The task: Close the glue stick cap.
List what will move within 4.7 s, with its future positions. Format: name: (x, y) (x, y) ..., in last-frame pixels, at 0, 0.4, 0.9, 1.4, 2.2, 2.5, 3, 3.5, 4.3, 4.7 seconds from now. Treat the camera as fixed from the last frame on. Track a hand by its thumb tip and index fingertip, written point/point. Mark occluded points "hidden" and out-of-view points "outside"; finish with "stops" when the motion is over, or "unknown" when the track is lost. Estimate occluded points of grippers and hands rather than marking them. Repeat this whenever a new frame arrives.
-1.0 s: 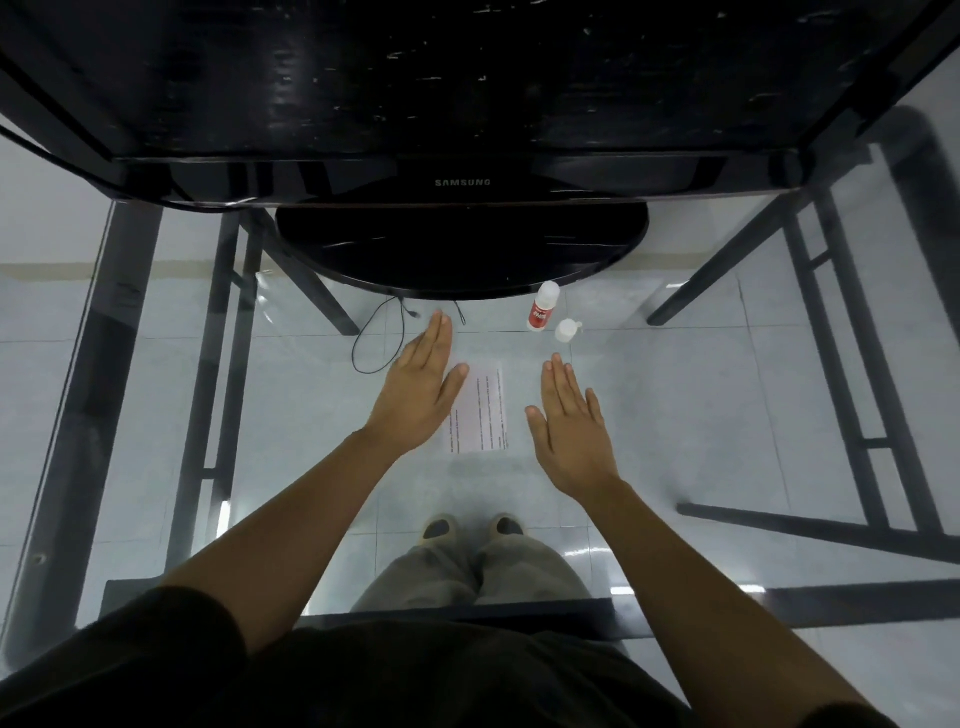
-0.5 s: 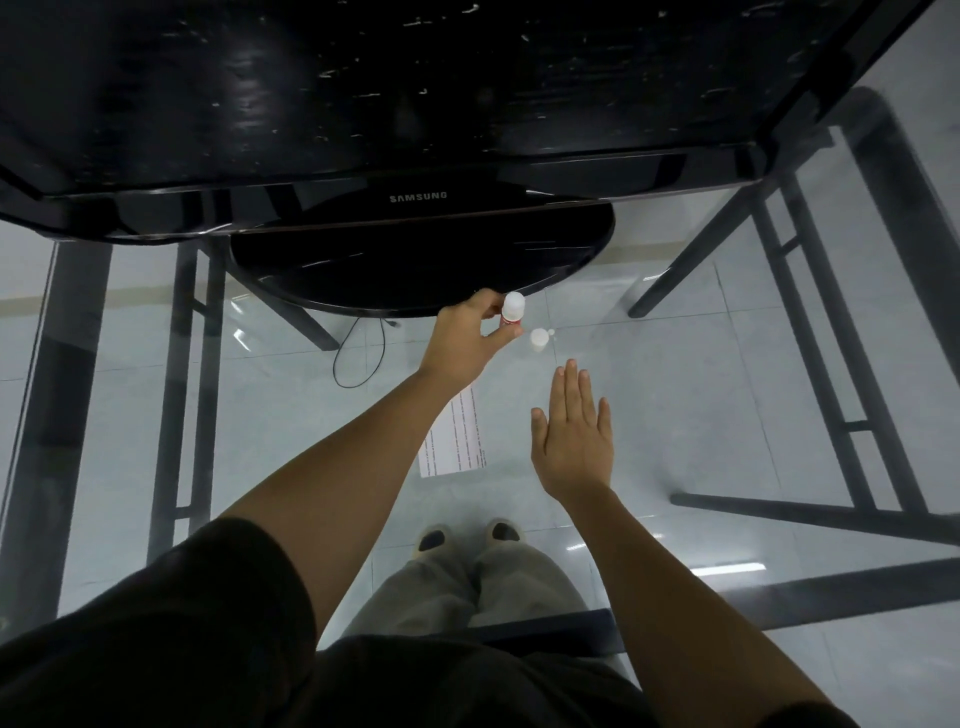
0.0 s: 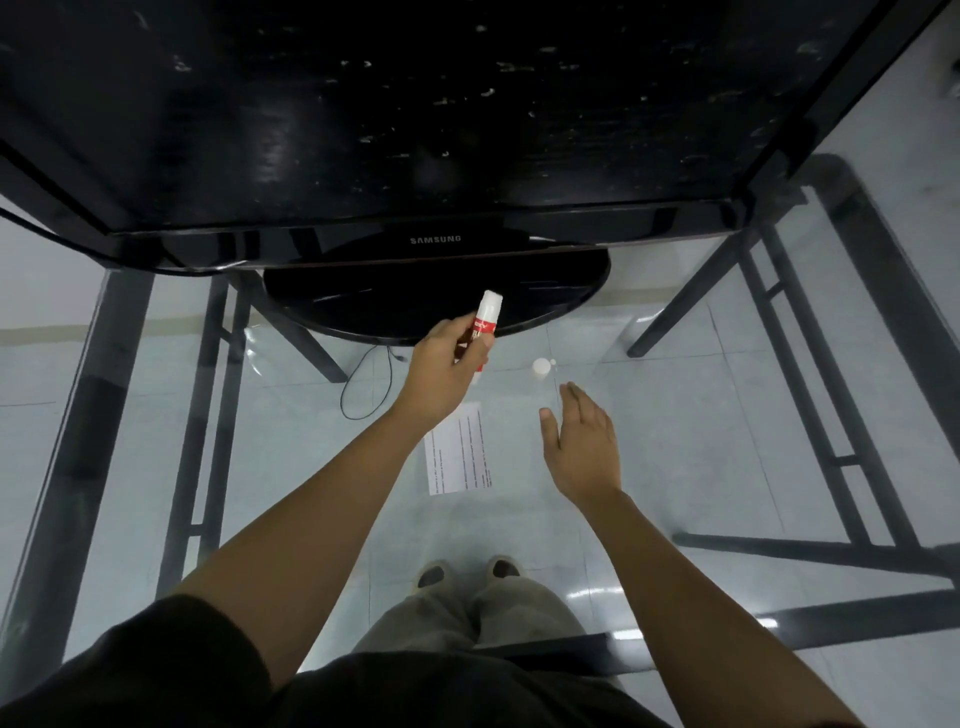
red and white glue stick: (485, 327) (458, 310) (451, 305) (452, 305) (454, 305) (450, 310) (453, 296) (454, 295) (469, 310) (455, 301)
left hand: (487, 334)/(476, 313) (456, 318)/(409, 313) (454, 344)/(416, 320) (431, 328)/(418, 331) (412, 318)/(438, 352) (391, 303)/(444, 351) (398, 306)/(429, 354) (406, 295)/(435, 321) (474, 351)/(449, 316) (450, 342)/(422, 309)
right hand: (547, 403)/(564, 380) (493, 293)/(481, 299) (474, 269)/(461, 293) (465, 281)/(454, 288) (463, 283)/(454, 281) (465, 286)/(450, 292) (472, 271)/(453, 275) (467, 270)/(449, 281) (485, 285)/(469, 293) (527, 323)/(538, 294)

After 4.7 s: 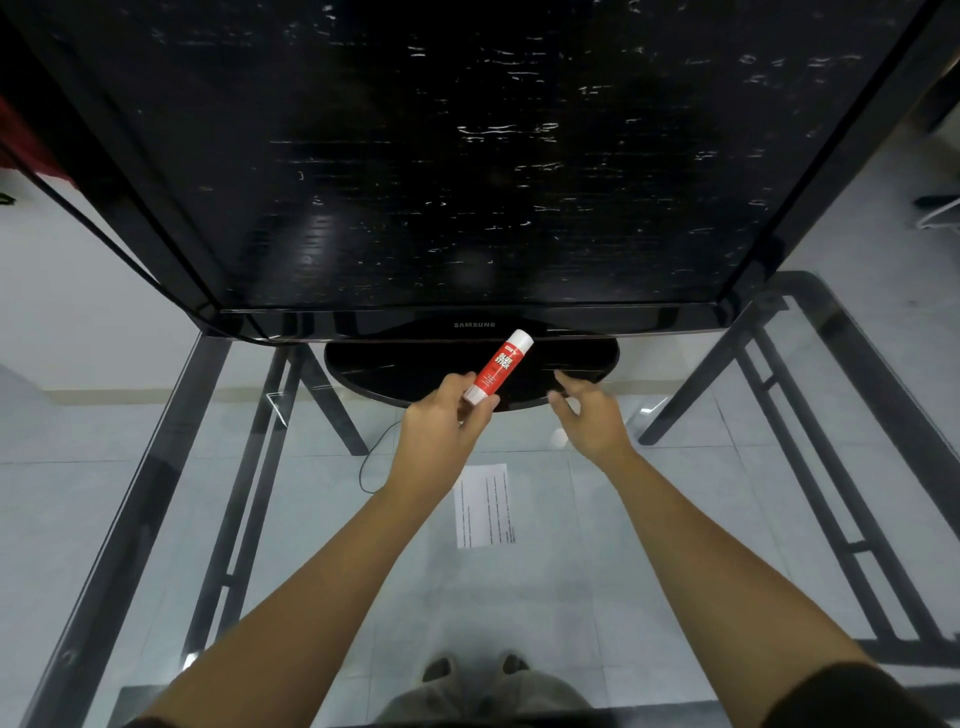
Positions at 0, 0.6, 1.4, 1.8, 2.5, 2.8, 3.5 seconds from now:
red and white glue stick: (498, 368) (488, 371) (501, 389) (499, 386) (497, 388) (524, 419) (533, 440)
white glue stick cap: (559, 438) (550, 401) (538, 352) (532, 364) (524, 361) (543, 401) (538, 430)
left hand: (493, 399)/(470, 374) (485, 402)/(463, 377) (490, 419)/(474, 392) (486, 416)/(470, 386) (492, 420)/(477, 393) (477, 443)/(453, 411) (438, 478)/(415, 447)
right hand: (551, 393)/(559, 371) (567, 442)/(557, 421) (547, 360)/(535, 335) (541, 370)/(530, 346) (506, 381)/(505, 371) (521, 415)/(525, 414) (525, 446)/(531, 436)

